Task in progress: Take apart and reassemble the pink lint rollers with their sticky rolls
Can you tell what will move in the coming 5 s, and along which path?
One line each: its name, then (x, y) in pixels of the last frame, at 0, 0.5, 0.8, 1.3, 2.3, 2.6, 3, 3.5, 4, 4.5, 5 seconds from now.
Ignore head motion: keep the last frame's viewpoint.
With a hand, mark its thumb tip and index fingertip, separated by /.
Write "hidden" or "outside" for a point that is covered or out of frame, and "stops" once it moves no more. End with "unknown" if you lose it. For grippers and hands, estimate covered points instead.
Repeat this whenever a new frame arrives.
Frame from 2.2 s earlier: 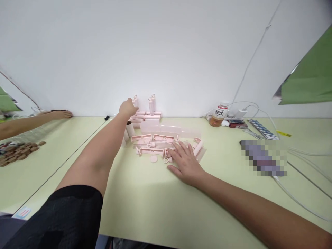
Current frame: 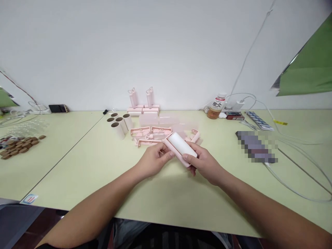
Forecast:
pink lint roller frame: (175, 152) (176, 166) (176, 163) (179, 160) (198, 170) stops
white sticky roll: (182, 146) (177, 156) (177, 152) (180, 148) (175, 141) (178, 144) (178, 143) (178, 144) (178, 145) (183, 140) (176, 145)
clear pink roller handle: hidden (171, 187) (172, 185) (183, 181) hidden hidden hidden hidden hidden (206, 169) hidden
pink heart-shaped handle cap: hidden (167, 215) (168, 218) (187, 205) hidden hidden hidden hidden hidden hidden hidden
left hand: (174, 151)/(167, 154) (168, 155)/(161, 151) (170, 151)/(161, 148) (173, 149)/(168, 141) (168, 141)/(161, 139) (170, 144)/(162, 142) (170, 144)/(162, 139) (170, 150)/(162, 141) (168, 145)/(161, 144) (159, 155)/(157, 153) (168, 145)/(164, 148)
right hand: (181, 155)/(177, 145) (179, 156)/(176, 158) (180, 151)/(175, 154) (183, 151)/(179, 144) (190, 148)/(187, 138) (189, 150)/(187, 140) (188, 149)/(188, 140) (188, 148)/(186, 140) (189, 147)/(187, 139) (193, 142)/(192, 136) (187, 149)/(187, 143)

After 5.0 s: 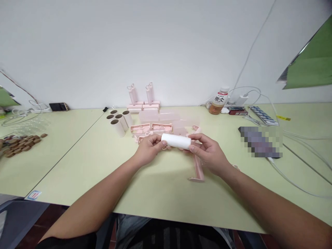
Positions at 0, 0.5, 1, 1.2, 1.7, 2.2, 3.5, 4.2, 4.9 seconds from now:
pink lint roller frame: (199, 166) (199, 166) (199, 166) (199, 166) (199, 166) (205, 185) (174, 146) (143, 126) (140, 128)
white sticky roll: (176, 141) (176, 144) (138, 117) (102, 121) (111, 129) (108, 129) stops
clear pink roller handle: hidden hidden hidden hidden (214, 168) (215, 183) (188, 147) (184, 153) (177, 148)
pink heart-shaped handle cap: hidden hidden (234, 168) (234, 168) (237, 171) (247, 185) hidden hidden (192, 152)
left hand: (168, 141)/(164, 145) (167, 144)/(163, 148) (130, 120)/(127, 124) (95, 119)/(91, 121) (108, 127)/(107, 127) (168, 157)/(165, 160) (178, 143)/(174, 142) (143, 124)/(143, 122) (171, 151)/(169, 144)
right hand: (187, 146)/(187, 139) (187, 150)/(186, 144) (182, 156)/(177, 144) (182, 154)/(178, 146) (209, 160)/(204, 157) (217, 184)/(215, 177) (189, 156)/(203, 159) (185, 159)/(194, 164) (185, 153)/(195, 161)

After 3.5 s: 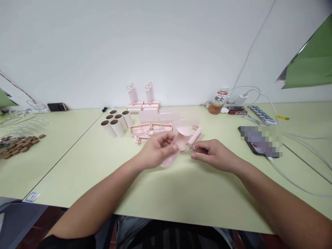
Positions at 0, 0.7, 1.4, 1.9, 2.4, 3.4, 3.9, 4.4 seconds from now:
pink lint roller frame: (175, 147) (143, 126) (140, 127) (140, 127) (143, 127) (140, 128) stops
clear pink roller handle: (188, 147) (185, 152) (178, 148) (176, 152) hidden hidden (161, 131) (161, 131)
pink heart-shaped handle cap: hidden hidden (193, 152) (190, 157) (190, 154) (185, 157) (181, 165) (179, 166)
left hand: (178, 143)/(174, 142) (143, 123)/(143, 122) (171, 151)/(170, 144) (179, 157)/(175, 156) (140, 132)/(145, 129) (171, 142)/(177, 138) (154, 151)/(160, 146) (149, 134)/(151, 134)
right hand: (190, 156)/(203, 159) (186, 159)/(194, 164) (186, 153)/(195, 161) (190, 156)/(196, 170) (182, 155)/(195, 164) (179, 159)/(191, 166) (175, 165)/(174, 165) (176, 167)/(174, 167)

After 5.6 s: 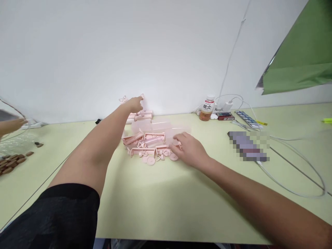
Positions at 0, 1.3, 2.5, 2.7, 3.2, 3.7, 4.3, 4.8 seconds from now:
pink lint roller frame with handle: (144, 117) (144, 114) (147, 98) (151, 95) (162, 92) (156, 97) (156, 100) (156, 102)
white sticky roll: hidden hidden (148, 102) (152, 98) (167, 98) (161, 102) (162, 105) (162, 107)
translucent roller cover: hidden hidden (149, 104) (153, 100) (168, 100) (164, 105) (164, 108) (164, 109)
translucent roller cover: (176, 129) (178, 125) (180, 125) (180, 125) (181, 124) (183, 124) (178, 125) (178, 124)
left hand: (142, 110)/(142, 99) (141, 106)/(142, 98) (138, 83)/(139, 76) (140, 78)/(139, 70) (137, 74)/(135, 65) (129, 80)/(124, 74) (131, 81)/(121, 78) (128, 82)/(119, 77)
right hand: (170, 146)/(172, 143) (186, 125)/(178, 119) (186, 121)/(182, 119) (187, 121)/(181, 118) (183, 121)/(185, 122) (189, 123)/(190, 123) (182, 129)/(181, 119) (185, 127)/(180, 117)

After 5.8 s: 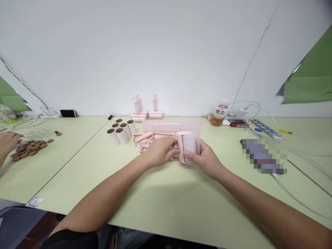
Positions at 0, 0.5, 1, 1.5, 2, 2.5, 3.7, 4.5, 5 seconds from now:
pink lint roller frame with handle: (181, 147) (153, 128) (146, 128) (141, 126) (144, 127) (144, 127) (151, 133) (187, 153) (189, 151)
white sticky roll: (189, 147) (157, 123) (150, 121) (144, 119) (147, 119) (147, 120) (160, 128) (201, 152) (207, 136)
translucent roller cover: (193, 147) (192, 132) (190, 118) (188, 119) (192, 122) (193, 120) hidden hidden hidden
left hand: (177, 150)/(176, 148) (153, 133)/(149, 133) (148, 131)/(144, 132) (143, 128)/(140, 129) (146, 129)/(142, 130) (146, 130)/(142, 131) (155, 136)/(151, 137) (191, 156)/(186, 145) (185, 140)/(186, 135)
right hand: (184, 149)/(186, 141) (194, 141)/(193, 127) (191, 117)/(191, 105) (187, 117)/(182, 108) (194, 122)/(190, 114) (194, 118)/(190, 108) (168, 117)/(165, 113) (194, 160)/(195, 148) (201, 144)/(205, 134)

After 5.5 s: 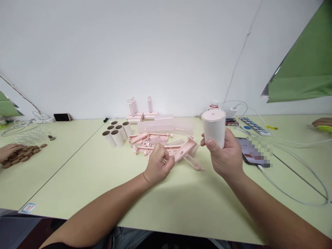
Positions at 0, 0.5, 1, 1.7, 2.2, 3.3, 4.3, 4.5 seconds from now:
pink lint roller frame with handle: (184, 150) (175, 171) stops
white sticky roll: (191, 144) (184, 152) (178, 154) (179, 147) (182, 146) (141, 130) (111, 119) (112, 119)
left hand: (172, 156)/(167, 161) (169, 156)/(168, 149) (171, 156)/(162, 148) (166, 147)/(159, 146) (162, 142)/(162, 141) (135, 127)/(133, 127) (114, 117)/(110, 112) (114, 114)/(107, 108)

